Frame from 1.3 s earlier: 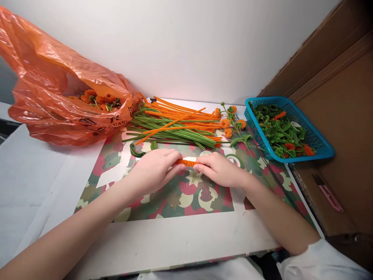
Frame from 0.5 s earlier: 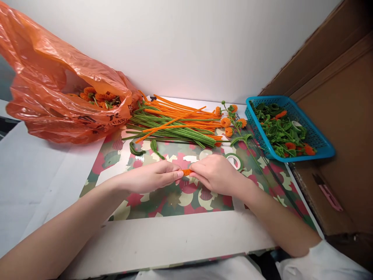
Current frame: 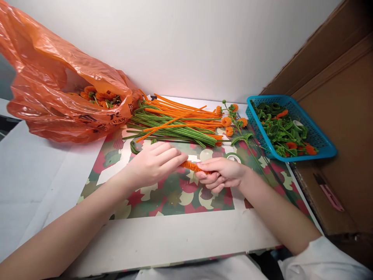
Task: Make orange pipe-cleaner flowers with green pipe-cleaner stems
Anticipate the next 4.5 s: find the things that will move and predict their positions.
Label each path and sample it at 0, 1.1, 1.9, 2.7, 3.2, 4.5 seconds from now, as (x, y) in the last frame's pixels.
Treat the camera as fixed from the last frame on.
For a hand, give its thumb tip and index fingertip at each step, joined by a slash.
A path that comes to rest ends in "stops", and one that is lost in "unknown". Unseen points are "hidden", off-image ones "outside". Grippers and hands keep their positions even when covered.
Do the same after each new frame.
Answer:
coiled orange pipe cleaner: (191, 166) (188, 173) (191, 169) (192, 171) (193, 168) (189, 169)
left hand: (181, 164)/(184, 162) (186, 176)/(175, 194) (186, 170)/(182, 175) (190, 173)/(185, 174) (187, 168)/(181, 173) (189, 170)/(178, 180)
right hand: (194, 166)/(205, 176) (194, 173)/(204, 178) (194, 171)/(198, 181) (193, 175)/(192, 183) (194, 170)/(197, 171) (196, 168)/(204, 175)

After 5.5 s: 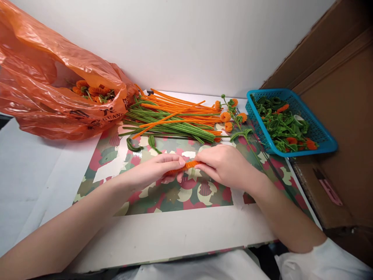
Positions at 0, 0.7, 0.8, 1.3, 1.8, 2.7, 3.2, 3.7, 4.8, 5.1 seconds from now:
coiled orange pipe cleaner: (188, 166) (191, 162) (192, 162) (192, 163) (192, 163) (181, 159) (190, 146) (191, 160) (189, 165) (189, 156)
left hand: (189, 164)/(181, 173) (191, 164)/(177, 175) (191, 163)/(178, 176) (190, 164)/(183, 171) (191, 163)/(182, 171) (177, 147)/(177, 150) (170, 151)/(169, 152) (182, 164)/(179, 167) (184, 167)/(181, 169) (176, 157)/(173, 159)
right hand: (195, 164)/(202, 169) (197, 161)/(201, 165) (197, 161)/(200, 165) (198, 159)/(199, 163) (199, 159)/(200, 163) (204, 157)/(204, 164) (213, 147)/(214, 156) (200, 160)/(202, 166) (196, 166)/(202, 173) (204, 159)/(205, 165)

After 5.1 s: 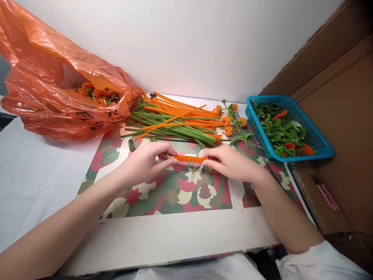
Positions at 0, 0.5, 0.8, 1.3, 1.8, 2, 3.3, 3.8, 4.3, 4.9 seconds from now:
coiled orange pipe cleaner: (190, 159) (191, 161) (190, 165) (189, 169) (189, 171) (192, 173) (191, 170) (190, 169) (192, 170) (196, 168)
thin wooden stick: (188, 159) (189, 161) hidden hidden hidden hidden hidden hidden hidden (191, 166)
left hand: (178, 160)/(174, 162) (178, 160)/(178, 162) (183, 167)/(182, 170) (183, 170)/(182, 173) (186, 173)/(187, 171) (186, 174)/(186, 176) (185, 172)/(184, 170) (184, 172)/(183, 170) (182, 170)/(182, 165) (181, 166)/(180, 163)
right hand: (204, 162)/(205, 168) (203, 162)/(214, 170) (198, 165)/(205, 172) (197, 172)/(204, 177) (193, 169)/(201, 180) (190, 170)/(196, 183) (191, 175)/(195, 180) (191, 174)/(194, 179) (192, 171)/(198, 181) (195, 166)/(200, 178)

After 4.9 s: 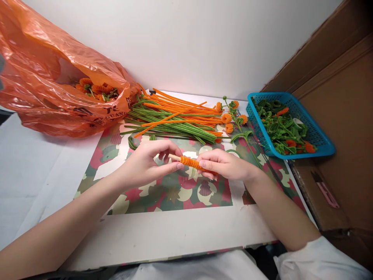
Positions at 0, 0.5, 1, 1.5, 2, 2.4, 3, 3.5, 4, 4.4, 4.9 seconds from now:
coiled orange pipe cleaner: (197, 165) (194, 161) (188, 166) (187, 166) (184, 161) (183, 161) (182, 164) (181, 170) (177, 165) (187, 155) (190, 164)
thin wooden stick: (191, 163) (190, 161) hidden hidden hidden hidden hidden hidden (181, 166) (183, 165) (186, 164)
left hand: (181, 163)/(180, 160) (180, 163)/(181, 161) (187, 169)/(187, 166) (186, 168)/(186, 169) (183, 164)/(182, 162) (179, 162)/(180, 163) (182, 163)/(182, 167) (185, 170)/(185, 170) (168, 150)/(175, 146) (171, 156)/(170, 156) (183, 165)/(182, 166)
right hand: (195, 163)/(201, 175) (198, 169)/(197, 168) (194, 171)/(190, 170) (193, 172)/(190, 168) (204, 162)/(210, 172) (202, 164)/(211, 174) (199, 166)/(206, 175) (192, 171)/(197, 179) (193, 168)/(199, 177) (202, 159)/(203, 166) (198, 165)/(203, 173)

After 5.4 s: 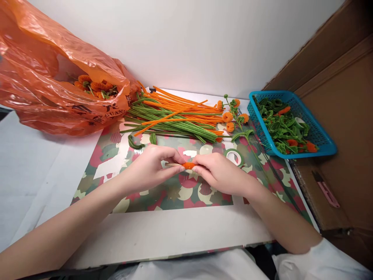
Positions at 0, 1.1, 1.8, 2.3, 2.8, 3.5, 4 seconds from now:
coiled orange pipe cleaner: (189, 165) (184, 166) (177, 167) (171, 168) (172, 162) (163, 157) (165, 155)
thin wooden stick: (186, 165) (193, 166) (206, 148) (191, 166) (188, 176) stops
left hand: (185, 166)/(184, 169) (184, 168)/(184, 172) (160, 143)/(150, 153) (174, 162)/(168, 171) (175, 164)/(179, 169) (172, 160)/(178, 157) (172, 159)/(178, 157)
right hand: (196, 166)/(200, 175) (197, 166)/(205, 175) (228, 151)/(235, 161) (208, 164)/(209, 160) (185, 147)/(188, 138) (184, 132)/(188, 123) unknown

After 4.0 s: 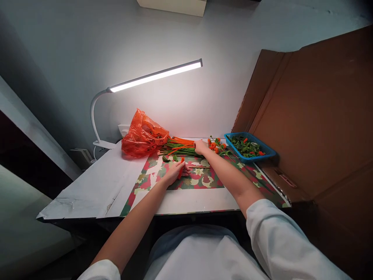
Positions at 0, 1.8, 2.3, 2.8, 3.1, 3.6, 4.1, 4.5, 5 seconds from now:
coiled orange pipe cleaner: (182, 160) (182, 159) (181, 159) (180, 159) (181, 159) (182, 163) (192, 169) (187, 172) (187, 172)
green pipe cleaner: hidden (192, 126) (198, 115) (190, 111) (213, 93) (220, 128) (228, 172) (226, 185) (219, 184)

